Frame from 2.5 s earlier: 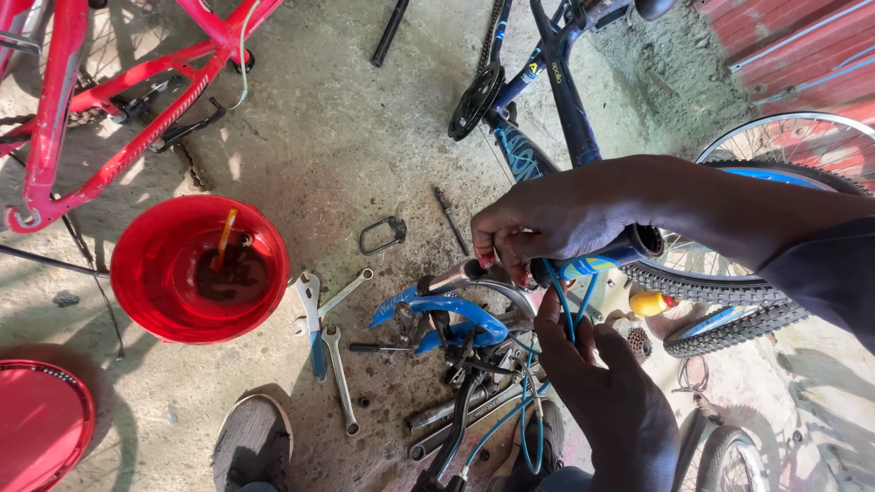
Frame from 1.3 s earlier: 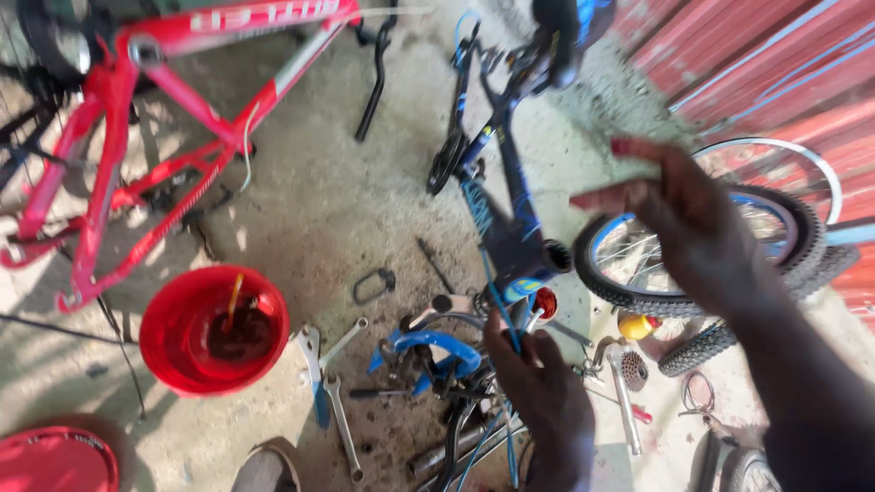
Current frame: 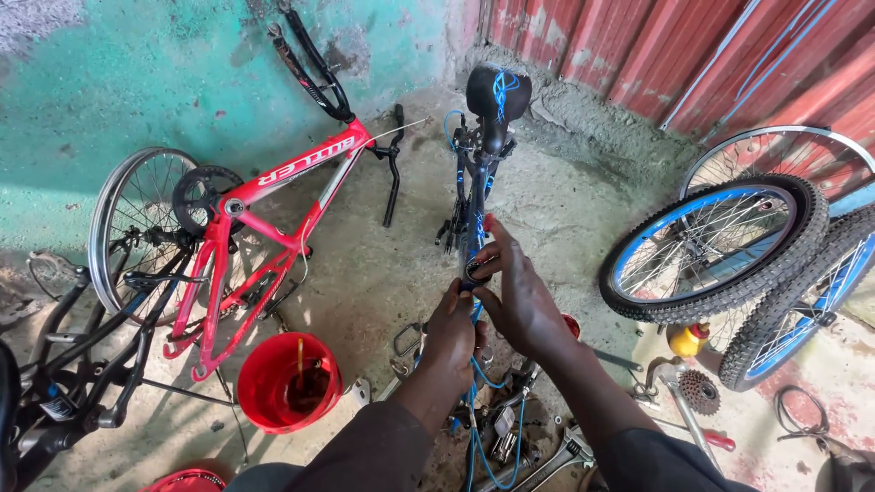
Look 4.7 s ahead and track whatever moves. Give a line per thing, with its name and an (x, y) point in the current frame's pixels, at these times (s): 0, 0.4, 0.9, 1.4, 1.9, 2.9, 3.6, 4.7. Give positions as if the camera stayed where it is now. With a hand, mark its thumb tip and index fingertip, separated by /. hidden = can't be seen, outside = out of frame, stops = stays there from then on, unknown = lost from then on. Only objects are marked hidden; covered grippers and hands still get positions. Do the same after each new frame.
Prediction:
metal headset bearing ring: (477, 271) (474, 275) (489, 285) (467, 296) (460, 304) stops
left hand: (459, 292)/(456, 283) (463, 292)/(456, 284) (442, 287)/(461, 278) (463, 304)/(467, 301) stops
right hand: (481, 289)/(496, 220) (477, 289)/(510, 213) (494, 281)/(530, 205) (477, 294)/(515, 217) (472, 302)/(502, 233) (473, 302)/(500, 239) (486, 299)/(492, 232) (516, 296)/(484, 286)

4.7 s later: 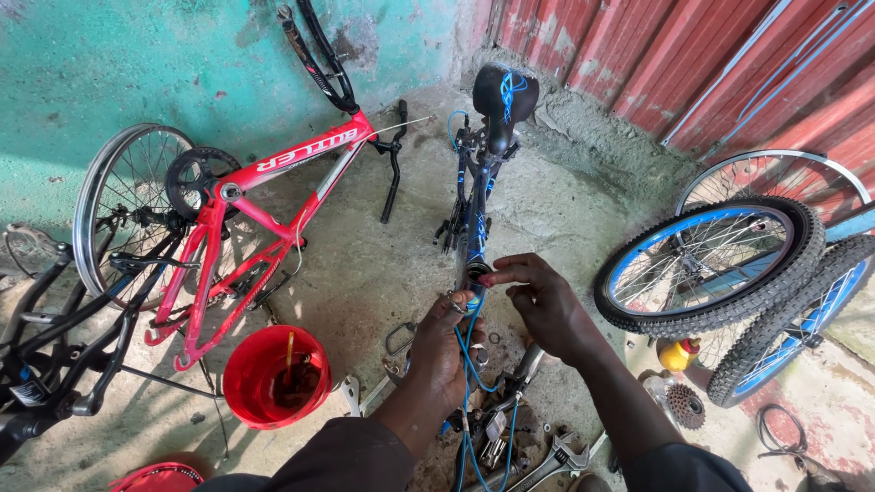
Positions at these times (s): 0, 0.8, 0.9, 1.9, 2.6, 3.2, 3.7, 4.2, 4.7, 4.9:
right hand: (519, 297)/(488, 285) (474, 286)/(464, 255) (473, 281)/(458, 255) (528, 258)/(483, 257) (529, 300)/(492, 267) (512, 287)/(481, 265) (513, 282)/(482, 264) (516, 292)/(492, 279) (513, 281)/(480, 259) (514, 280)/(477, 253)

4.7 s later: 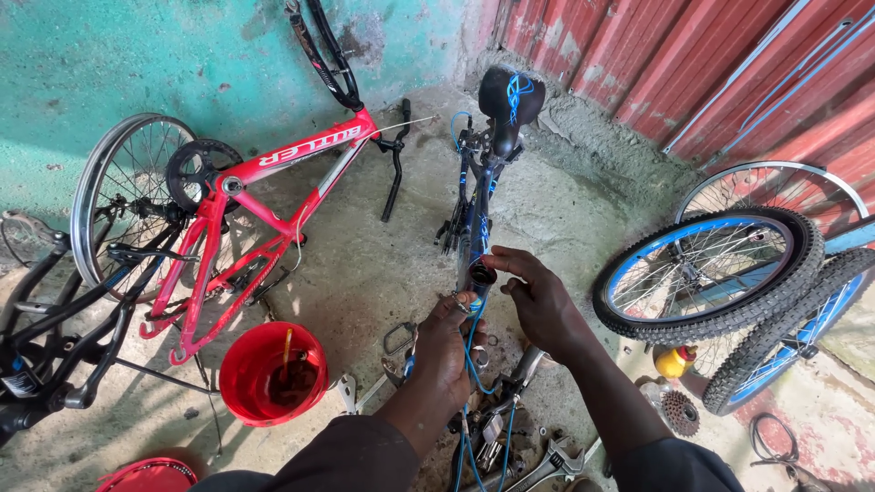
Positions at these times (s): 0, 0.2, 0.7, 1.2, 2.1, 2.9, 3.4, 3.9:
right hand: (516, 282)/(483, 258) (517, 280)/(481, 252) (512, 275)/(494, 254) (474, 305)/(489, 279) (512, 281)/(493, 262) (514, 287)/(494, 278) (505, 295)/(479, 276) (479, 290)/(479, 272)

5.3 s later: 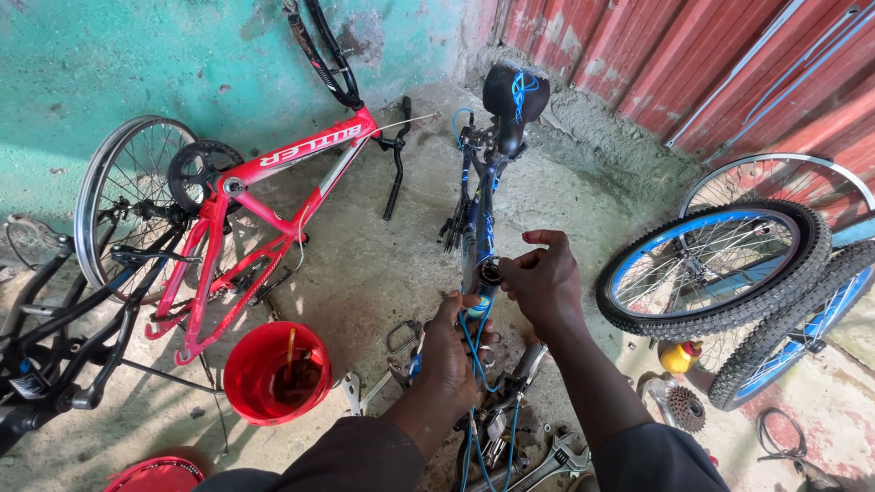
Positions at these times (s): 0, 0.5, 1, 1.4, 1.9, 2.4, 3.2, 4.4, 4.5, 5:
right hand: (506, 265)/(529, 242) (504, 273)/(518, 249) (493, 269)/(496, 226) (492, 278)/(487, 230) (493, 286)/(499, 230) (499, 294)/(476, 272) (508, 293)/(481, 274) (518, 285)/(493, 276) (519, 282)/(495, 275) (517, 286)/(491, 281)

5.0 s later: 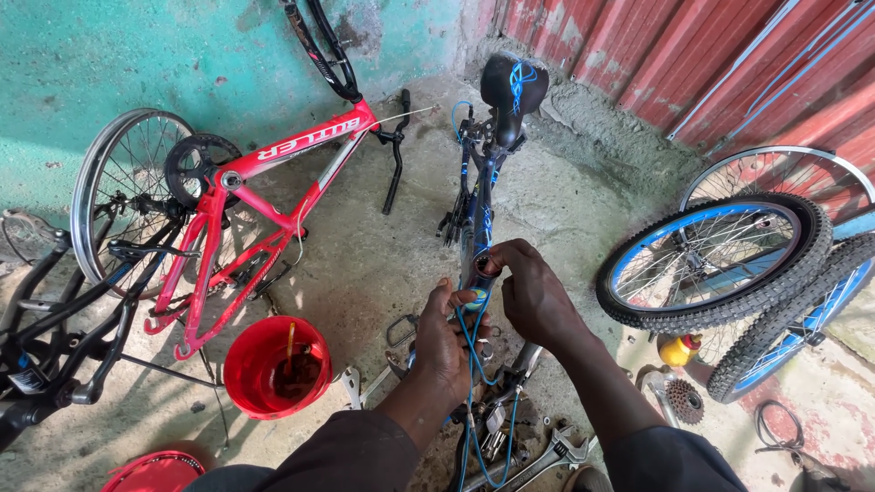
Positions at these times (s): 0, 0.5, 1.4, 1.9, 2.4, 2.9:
right hand: (515, 279)/(489, 275) (521, 273)/(491, 262) (508, 288)/(488, 268) (500, 285)/(481, 257) (522, 276)/(488, 260) (532, 278)/(490, 265)

